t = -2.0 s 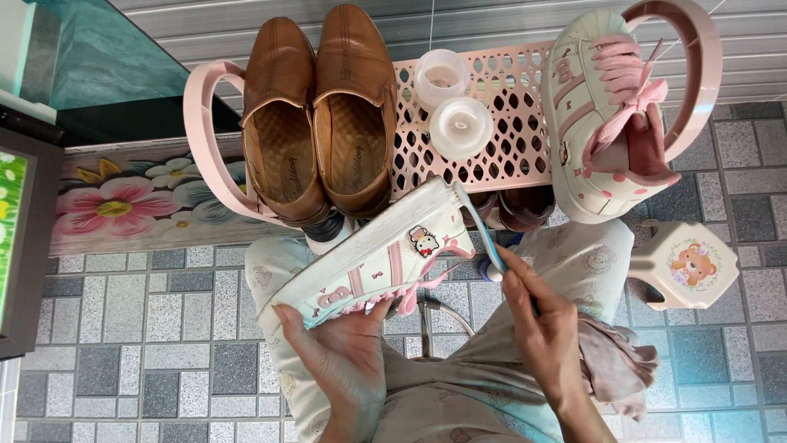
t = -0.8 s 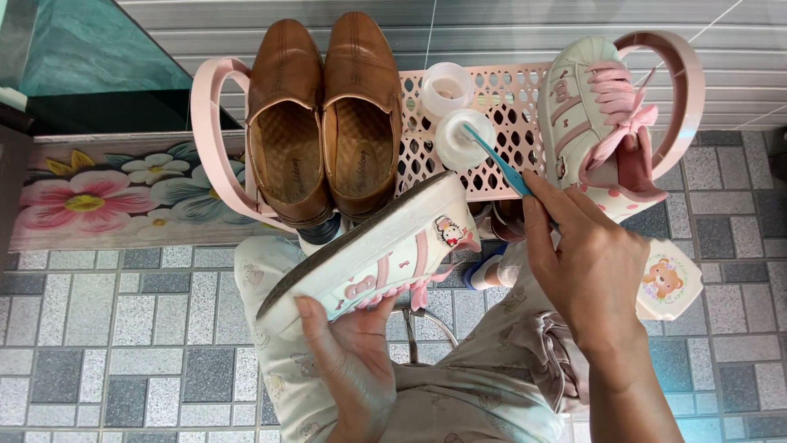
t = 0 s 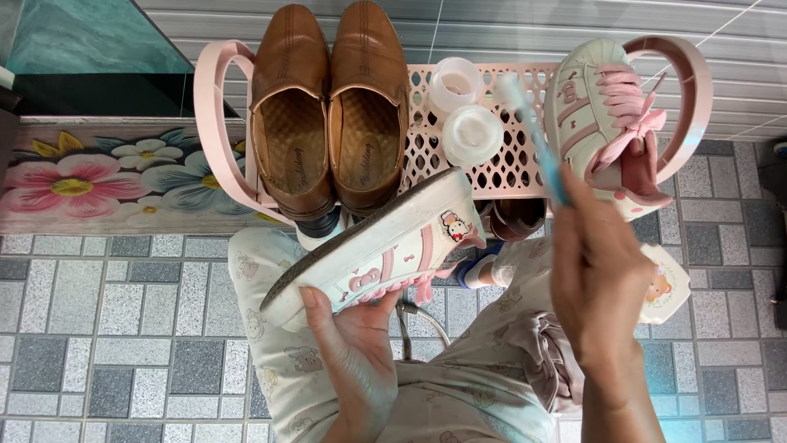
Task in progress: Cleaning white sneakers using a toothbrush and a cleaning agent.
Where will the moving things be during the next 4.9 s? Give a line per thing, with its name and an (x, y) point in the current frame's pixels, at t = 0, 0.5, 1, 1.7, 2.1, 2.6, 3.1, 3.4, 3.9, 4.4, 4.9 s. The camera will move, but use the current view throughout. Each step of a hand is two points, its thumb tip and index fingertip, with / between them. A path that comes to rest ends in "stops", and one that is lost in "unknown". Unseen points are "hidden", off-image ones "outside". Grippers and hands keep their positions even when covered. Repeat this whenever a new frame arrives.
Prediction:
blue toothbrush: (541, 148) (538, 179) (504, 215) (497, 242) (498, 237) (441, 290) (441, 280) (456, 263) (439, 279) (508, 225) (505, 220)
left hand: (301, 296)/(333, 248) (299, 295)/(331, 249) (304, 302)/(333, 251) (298, 298)/(334, 250) (298, 300)/(332, 251) (306, 301)/(333, 251) (315, 306)/(341, 259) (319, 305)/(341, 260) (334, 310)/(346, 271) (312, 276)/(339, 245) (313, 278)/(341, 249)
right hand: (564, 207)/(568, 175) (568, 229)/(558, 203) (525, 267)/(519, 230) (517, 285)/(514, 252) (519, 288)/(516, 259) (478, 336)/(471, 294) (481, 323)/(475, 285) (480, 318)/(477, 278) (490, 319)/(485, 276) (553, 243)/(532, 257) (534, 236)/(522, 258)

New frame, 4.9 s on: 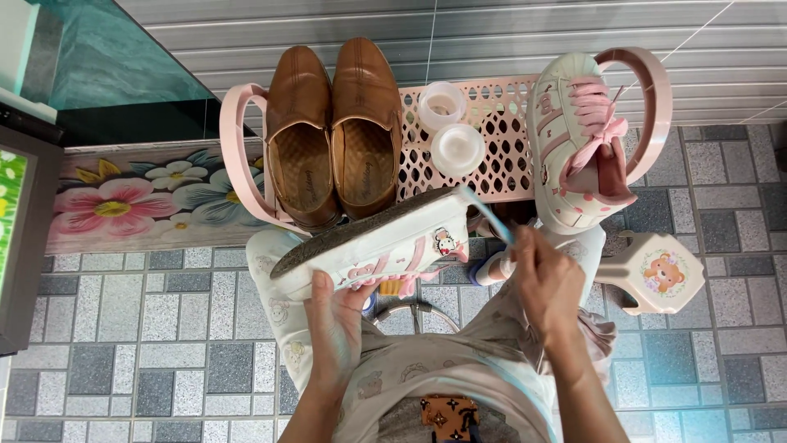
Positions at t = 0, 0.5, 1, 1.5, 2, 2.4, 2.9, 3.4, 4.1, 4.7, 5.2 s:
white and pink sneaker: (375, 242) (373, 237) (376, 238) (376, 236) (373, 236) (377, 234) (388, 243) (397, 241) (463, 247) (479, 243) (498, 239)
blue toothbrush: (491, 218) (481, 224) (459, 240) (416, 245) (401, 257) (384, 269) (494, 228) (477, 240) (568, 232) (583, 220) (598, 222)
left hand: (318, 273)/(343, 248) (311, 267)/(336, 242) (313, 270)/(325, 238) (315, 268)/(328, 239) (310, 270)/(332, 243) (319, 272)/(342, 248) (294, 269)/(344, 241) (325, 257)/(373, 250) (382, 270)/(429, 300) (506, 334)/(502, 316) (479, 351)/(477, 346)
right hand: (516, 231)/(508, 252) (512, 237)/(501, 261) (498, 243)/(490, 256) (478, 239)/(476, 246) (461, 253)/(461, 265) (454, 260)/(453, 273) (522, 241)/(508, 273) (502, 248)/(498, 270) (450, 276)/(511, 247) (468, 270)/(532, 227) (478, 266)/(548, 240)

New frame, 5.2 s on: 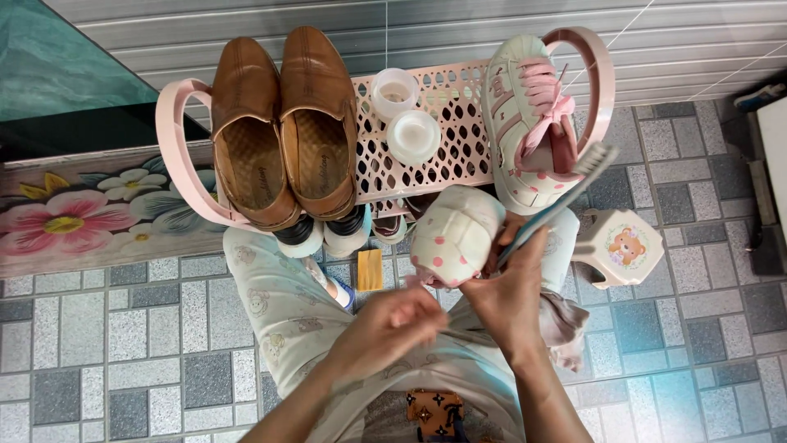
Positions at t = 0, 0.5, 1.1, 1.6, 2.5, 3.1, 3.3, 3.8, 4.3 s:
white and pink sneaker: (455, 235) (386, 235) (374, 248) (397, 288) (407, 301) (395, 288) (395, 292) (378, 292) (368, 288)
blue toothbrush: (548, 210) (472, 220) (452, 259) (462, 227) (442, 237) (437, 264) (449, 250) (428, 291) (424, 283)
left hand: (447, 347)/(447, 342) (373, 239)/(388, 226) (338, 243)/(365, 261) (361, 224)/(372, 282) (380, 228)/(390, 277) (361, 223)/(372, 272) (360, 230)/(373, 278) (340, 231)/(363, 260) (316, 229)/(347, 241)
right hand: (438, 263)/(503, 232) (406, 288)/(447, 234) (491, 248)/(485, 269) (485, 185)/(497, 189) (457, 197)/(470, 201) (464, 213)/(477, 218) (467, 210)/(477, 214) (458, 229)/(465, 232) (454, 225)/(466, 236)

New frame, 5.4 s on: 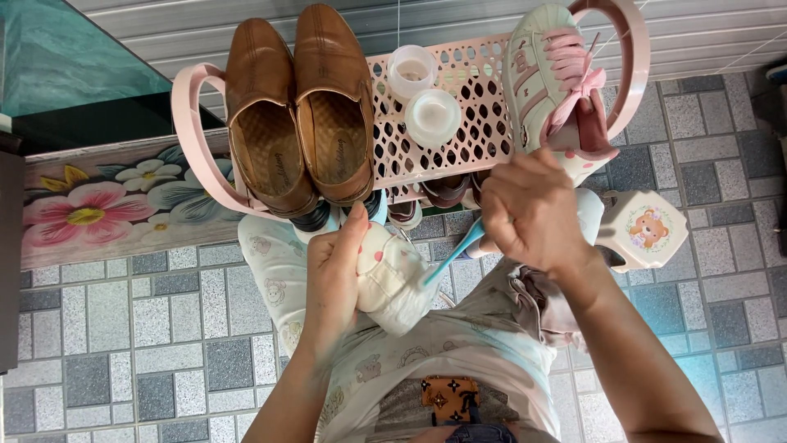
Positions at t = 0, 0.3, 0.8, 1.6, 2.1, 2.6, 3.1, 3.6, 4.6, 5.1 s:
white and pink sneaker: (393, 278) (398, 278) (402, 276) (400, 280) (402, 281) (402, 287) (403, 292) (407, 290) (415, 236) (413, 215)
blue toothbrush: (457, 250) (455, 247) (426, 283) (456, 241) (428, 283) (442, 267) (449, 247) (433, 253) (474, 214) (441, 225)
left hand: (355, 213)/(375, 255) (362, 211)/(378, 255) (367, 210)/(381, 262) (363, 213)/(374, 264) (365, 213)/(378, 265) (364, 220)/(385, 267) (365, 230)/(398, 260) (371, 231)/(401, 264) (369, 223)/(401, 236) (369, 229)/(393, 212)
right hand: (478, 213)/(491, 218) (482, 206)/(497, 214) (474, 208)/(486, 217) (483, 199)/(498, 207) (467, 214)/(485, 224) (473, 209)/(486, 216) (474, 207)/(484, 213) (468, 206)/(477, 216) (528, 186)/(537, 213) (508, 199)/(509, 223)

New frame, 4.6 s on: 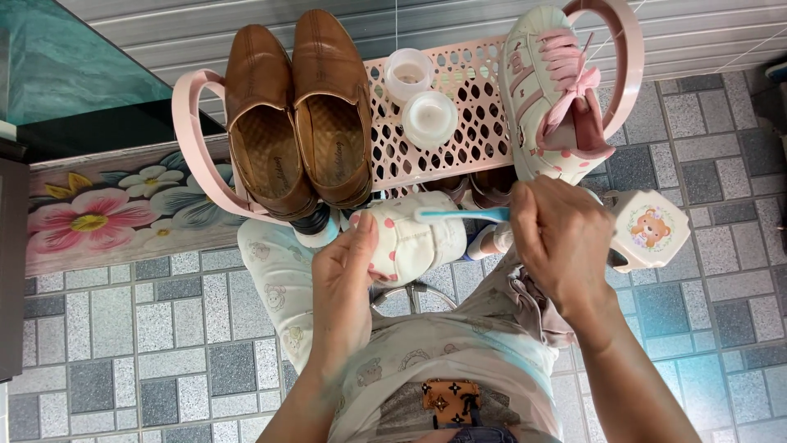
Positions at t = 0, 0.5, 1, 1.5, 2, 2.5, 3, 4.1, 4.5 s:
white and pink sneaker: (412, 237) (410, 217) (404, 206) (404, 217) (411, 220) (409, 218) (398, 232) (386, 238) (389, 235)
blue toothbrush: (470, 214) (438, 226) (454, 223) (468, 209) (459, 223) (467, 238) (472, 235) (467, 149) (457, 135)
left hand: (366, 225)/(398, 238) (366, 231)/(389, 214) (357, 240)/(391, 226) (352, 239)/(380, 210) (343, 224)/(378, 207) (333, 229)/(371, 214) (330, 230)/(369, 208) (285, 206)/(335, 195) (292, 203)/(344, 189)
right hand: (522, 186)/(532, 212) (503, 199)/(505, 223) (505, 213)/(501, 234) (502, 215)/(498, 237) (502, 216)/(495, 232) (504, 226)/(496, 242) (509, 212)/(494, 229) (504, 179)/(499, 192) (488, 149)/(500, 169)

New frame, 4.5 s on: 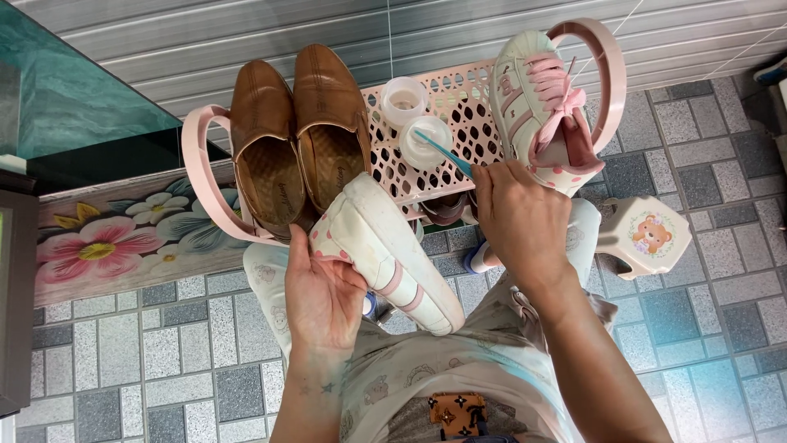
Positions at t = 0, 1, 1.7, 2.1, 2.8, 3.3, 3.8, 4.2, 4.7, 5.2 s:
white and pink sneaker: (385, 253) (398, 260) (405, 280) (410, 277) (411, 277) (413, 276) (417, 271) (411, 276) stops
blue toothbrush: (448, 155) (442, 204) (453, 187) (460, 228) (461, 250) (455, 254) (473, 307) (453, 282) (450, 274) (456, 284)
left hand: (291, 225)/(340, 210) (311, 206)/(358, 197) (355, 200)/(384, 217) (368, 198)/(384, 206) (375, 195)/(383, 207) (377, 199)/(389, 210) (377, 207)/(386, 223) (375, 208)/(397, 213) stops
right hand: (477, 168)/(491, 186) (486, 183)/(493, 196) (489, 177)/(507, 194) (496, 214)/(508, 231) (498, 240)/(505, 253) (496, 252)/(506, 266) (498, 301)/(507, 309) (485, 283)/(497, 291) (482, 270)/(497, 275) (489, 279)/(503, 287)

